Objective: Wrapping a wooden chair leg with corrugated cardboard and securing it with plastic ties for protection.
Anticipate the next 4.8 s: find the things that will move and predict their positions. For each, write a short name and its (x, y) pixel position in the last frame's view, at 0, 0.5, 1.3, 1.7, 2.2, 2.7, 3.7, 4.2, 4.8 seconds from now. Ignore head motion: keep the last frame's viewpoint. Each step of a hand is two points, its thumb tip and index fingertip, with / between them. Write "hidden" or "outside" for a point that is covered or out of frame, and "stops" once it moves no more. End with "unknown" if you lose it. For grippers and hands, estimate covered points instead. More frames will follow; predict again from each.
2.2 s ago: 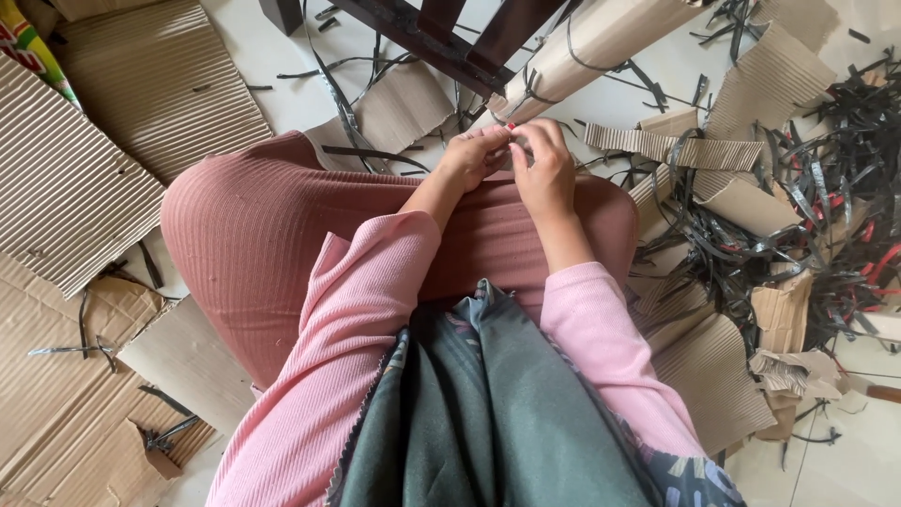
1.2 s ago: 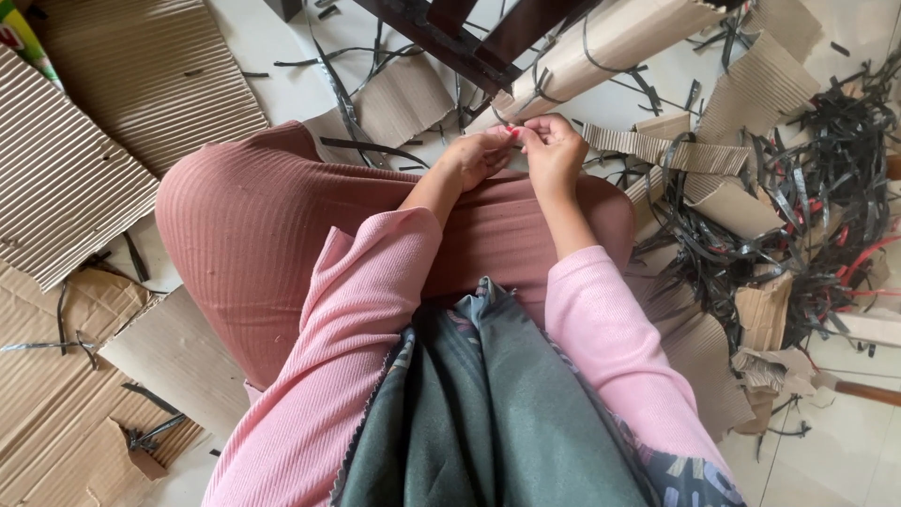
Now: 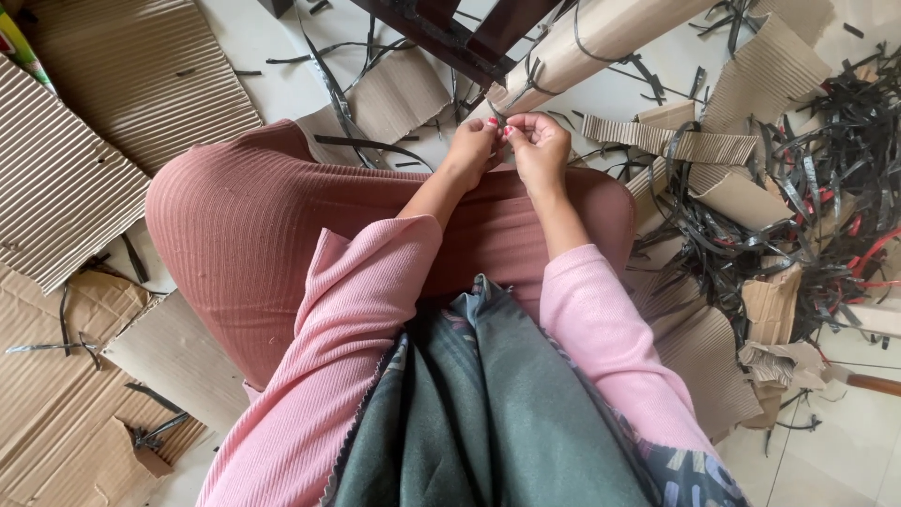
left hand: (493, 119)/(503, 126) (507, 121)/(511, 132) (502, 136)/(497, 130) (495, 132)/(496, 139) (493, 130)/(493, 138) (496, 126)/(495, 128) (510, 131)/(512, 124) (494, 116)/(488, 118) (497, 115)/(495, 102)
right hand: (507, 127)/(508, 120) (516, 131)/(524, 126) (517, 130)/(517, 127) (519, 129)/(521, 128) (524, 123)/(526, 123) (511, 129)/(513, 130) (519, 125)/(520, 121) (516, 130)/(519, 133) (508, 123)/(508, 126)

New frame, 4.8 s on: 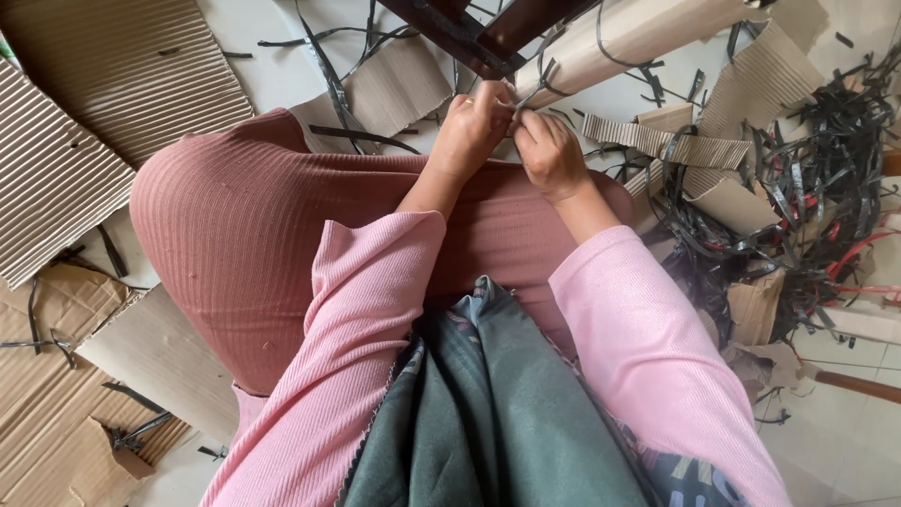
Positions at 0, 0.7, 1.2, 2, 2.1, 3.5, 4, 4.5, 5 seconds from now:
black plastic tie: (515, 110) (512, 110) (514, 76) (529, 57) (529, 57) (535, 55) stops
left hand: (504, 115)/(503, 102) (504, 122)/(494, 98) (506, 92)/(497, 69) (517, 64)/(496, 44) (517, 64)/(496, 43) (525, 67)/(496, 37) (530, 64)/(504, 22) (527, 69)/(506, 15) (528, 71)/(501, 22)
right hand: (518, 125)/(517, 128) (519, 117)/(514, 118) (521, 81)/(514, 79) (531, 70)/(538, 60) (531, 70)/(538, 61) (555, 56)/(537, 64) (553, 55)/(538, 57) (539, 56)/(537, 55) (546, 63)/(547, 60)

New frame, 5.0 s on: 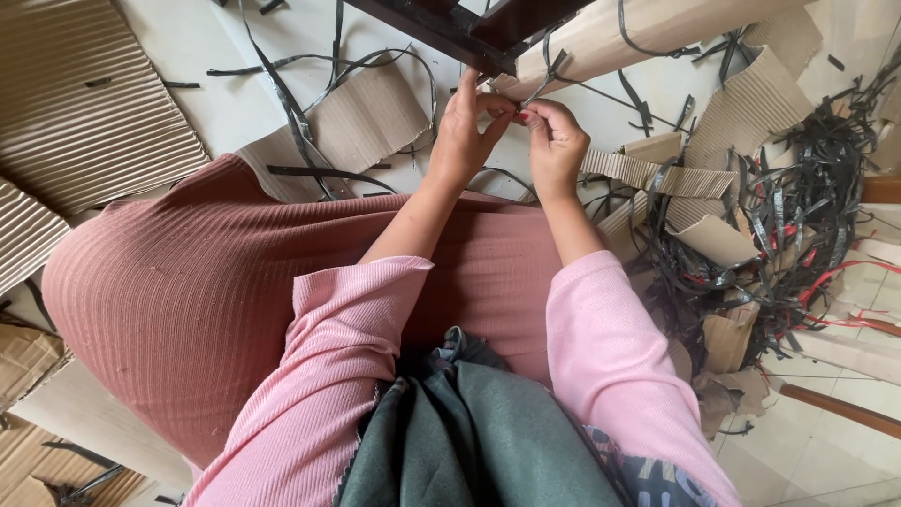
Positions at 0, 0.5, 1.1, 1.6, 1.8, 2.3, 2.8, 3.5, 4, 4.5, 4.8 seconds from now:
left hand: (508, 114)/(478, 67) (503, 114)/(475, 67) (498, 114)/(483, 70) (508, 112)/(502, 104) (502, 107)/(498, 112) (494, 104)/(492, 114) (511, 112)/(510, 120) (516, 100)/(490, 101) (514, 111)/(489, 100) (507, 109)/(500, 102) (511, 113)/(515, 105)
right hand: (527, 111)/(528, 107) (529, 110)/(525, 108) (524, 111)/(528, 110) (525, 111)/(529, 112) (526, 109)/(529, 113) (535, 112)/(533, 111) (531, 115)/(528, 117) (532, 111)/(528, 116) (526, 121)/(515, 123) stops

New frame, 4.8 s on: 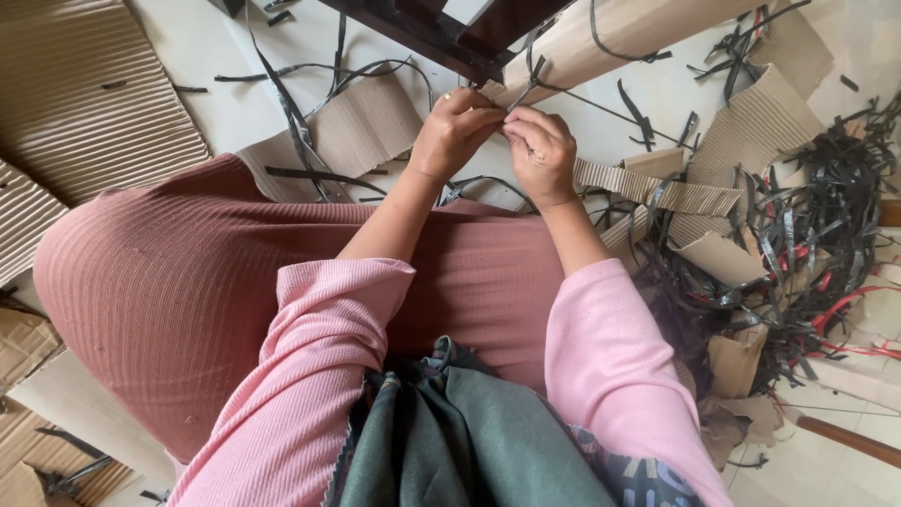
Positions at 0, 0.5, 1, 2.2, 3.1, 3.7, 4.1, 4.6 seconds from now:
black-handled scissors: hidden hidden hidden hidden hidden hidden (372, 173) (468, 212)
left hand: (501, 120)/(505, 112) (503, 117)/(503, 113) (493, 111)/(494, 117) (492, 116)/(497, 114) (458, 148)/(460, 142) (388, 207)/(387, 198) (388, 165)/(390, 156) (459, 197)/(469, 159)
right hand: (508, 123)/(506, 127) (521, 121)/(519, 121) (518, 119)/(507, 123) (518, 118)/(512, 112) (507, 166)/(505, 162) (421, 224)/(418, 221) (421, 200)/(427, 176) (439, 179)/(427, 201)

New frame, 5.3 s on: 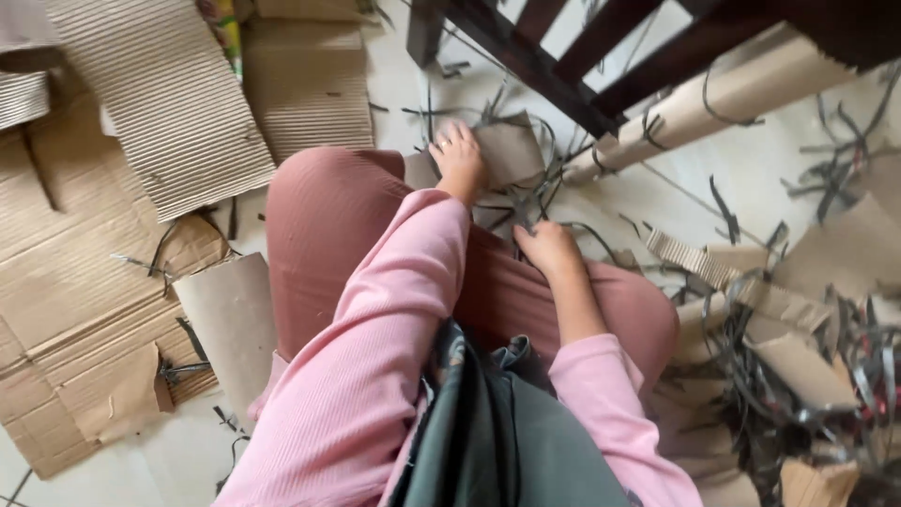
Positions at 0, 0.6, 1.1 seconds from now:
curved corrugated cardboard strip: (493, 155) (511, 131) (449, 61)
black-handled scissors: (528, 214) (530, 223) (519, 232)
left hand: (472, 144)/(462, 124) (509, 125)/(496, 104) (410, 61)/(380, 11)
right hand: (514, 228)/(531, 234) (523, 237)/(539, 238) (514, 238)/(540, 260)

